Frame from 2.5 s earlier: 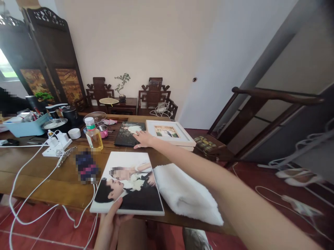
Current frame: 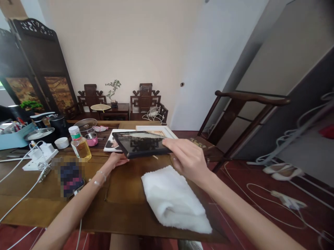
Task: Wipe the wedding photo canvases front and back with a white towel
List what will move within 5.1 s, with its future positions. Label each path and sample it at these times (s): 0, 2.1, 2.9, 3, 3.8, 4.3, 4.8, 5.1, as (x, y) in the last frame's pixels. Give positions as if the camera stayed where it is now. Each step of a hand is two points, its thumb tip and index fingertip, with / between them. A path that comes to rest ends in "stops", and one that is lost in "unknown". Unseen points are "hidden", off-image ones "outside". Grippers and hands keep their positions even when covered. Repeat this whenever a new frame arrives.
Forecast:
dark bridal gown photo canvas: (142, 144) hidden (114, 200) (113, 200) (137, 199) (143, 184) (150, 183) (149, 185)
white towel: (173, 199) (186, 203) (190, 205) (189, 204) (199, 184) (201, 186) (201, 152) (179, 172)
right hand: (174, 150)/(162, 145) (208, 227)/(201, 224) (195, 240)/(191, 244) (187, 238)/(184, 237) (203, 172)/(203, 157) (200, 168)/(202, 164) (207, 173)/(207, 172) (183, 186)/(174, 188)

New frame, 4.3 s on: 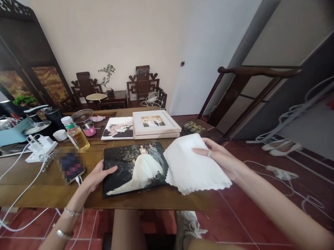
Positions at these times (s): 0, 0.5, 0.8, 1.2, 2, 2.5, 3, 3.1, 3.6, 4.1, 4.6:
white towel: (193, 165) (193, 133) (173, 154) (169, 151) (164, 151) (163, 151) (166, 162) (163, 150) (169, 178) (166, 162) (160, 147)
left hand: (118, 167)/(116, 162) (122, 163)/(121, 159) (120, 167)/(114, 164) (118, 166)/(111, 161) (123, 172)/(122, 160) (120, 167)/(119, 155) stops
right hand: (192, 149)/(194, 144) (197, 153)/(197, 152) (176, 167)/(168, 169) (181, 166)/(169, 161) (174, 159)/(160, 160) (175, 165)/(158, 164) (178, 177)/(161, 178) (174, 166)/(156, 164) (185, 196)/(167, 198) (175, 179)/(160, 180) (168, 163)/(152, 159)

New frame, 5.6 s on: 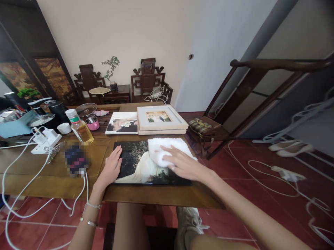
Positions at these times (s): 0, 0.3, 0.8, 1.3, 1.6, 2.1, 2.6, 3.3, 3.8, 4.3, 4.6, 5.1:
white towel: (169, 151) (184, 185) (164, 140) (175, 179) (160, 142) (163, 175) (152, 151) (147, 142) (149, 153) (139, 168) (152, 155) (129, 140)
right hand: (170, 161)/(161, 160) (199, 212)/(184, 212) (165, 148)/(158, 147) (189, 201)/(176, 203) (160, 151)/(153, 151) (169, 196)/(157, 196) (149, 165)/(140, 163) (141, 154)/(135, 151) (146, 166)/(138, 162) (136, 193)/(126, 191) (152, 169)/(146, 170) (125, 144)/(122, 146)

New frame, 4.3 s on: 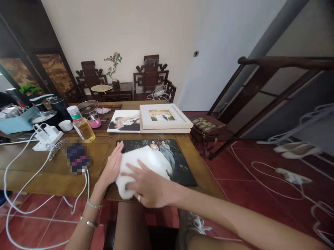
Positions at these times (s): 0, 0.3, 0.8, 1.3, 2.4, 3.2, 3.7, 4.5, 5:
white towel: (142, 167) (155, 154) (131, 139) (176, 150) (188, 183) (181, 180) (164, 139) (155, 143) (151, 147)
left hand: (121, 154)/(124, 144) (127, 157)/(131, 150) (126, 159)/(130, 151) (125, 157)/(127, 147) stops
right hand: (138, 193)/(128, 190) (155, 169)/(149, 169) (127, 142)/(124, 144) (179, 165)/(173, 167) (200, 212)/(193, 214) (195, 209)/(185, 210) (160, 150)/(156, 151) (150, 155)/(144, 153) (147, 160)/(140, 158)

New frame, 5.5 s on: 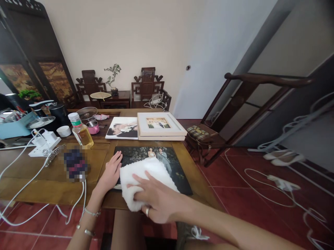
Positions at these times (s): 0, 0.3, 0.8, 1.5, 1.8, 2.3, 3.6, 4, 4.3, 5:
white towel: (146, 180) (156, 149) (144, 177) (137, 146) (172, 150) (173, 173) (163, 158) (159, 164) (155, 146) (150, 146)
right hand: (146, 204)/(137, 203) (145, 158)/(141, 156) (146, 198)/(141, 201) (131, 152)/(130, 154) (168, 155)/(167, 158) (184, 186)/(179, 187) (165, 171)/(165, 174) (165, 177)/(163, 180) (152, 156)/(151, 159) (147, 154)/(146, 157)

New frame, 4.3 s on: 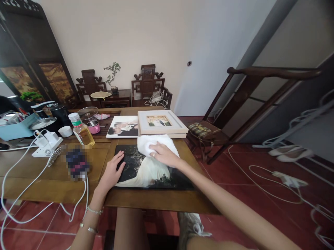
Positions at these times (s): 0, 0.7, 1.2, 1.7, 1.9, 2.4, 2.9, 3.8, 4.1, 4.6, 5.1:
white towel: (156, 145) (151, 145) (155, 171) (150, 159) (148, 177) (141, 155) (151, 151) (170, 153) (173, 182) (169, 145) (178, 183)
left hand: (125, 163)/(127, 155) (125, 163)/(127, 156) (125, 163)/(127, 157) (124, 162)/(126, 154) (124, 162)/(127, 154) (119, 157)/(122, 149) (125, 162)/(128, 155) stops
right hand: (153, 155)/(152, 158) (148, 153)/(147, 156) (158, 186)/(156, 190) (146, 176)/(140, 175) (155, 196)/(149, 200) (133, 170)/(129, 168) (146, 157)/(145, 160) (170, 163)/(170, 166) (184, 204)/(176, 203) (168, 148)/(167, 151) (186, 205)/(178, 201)

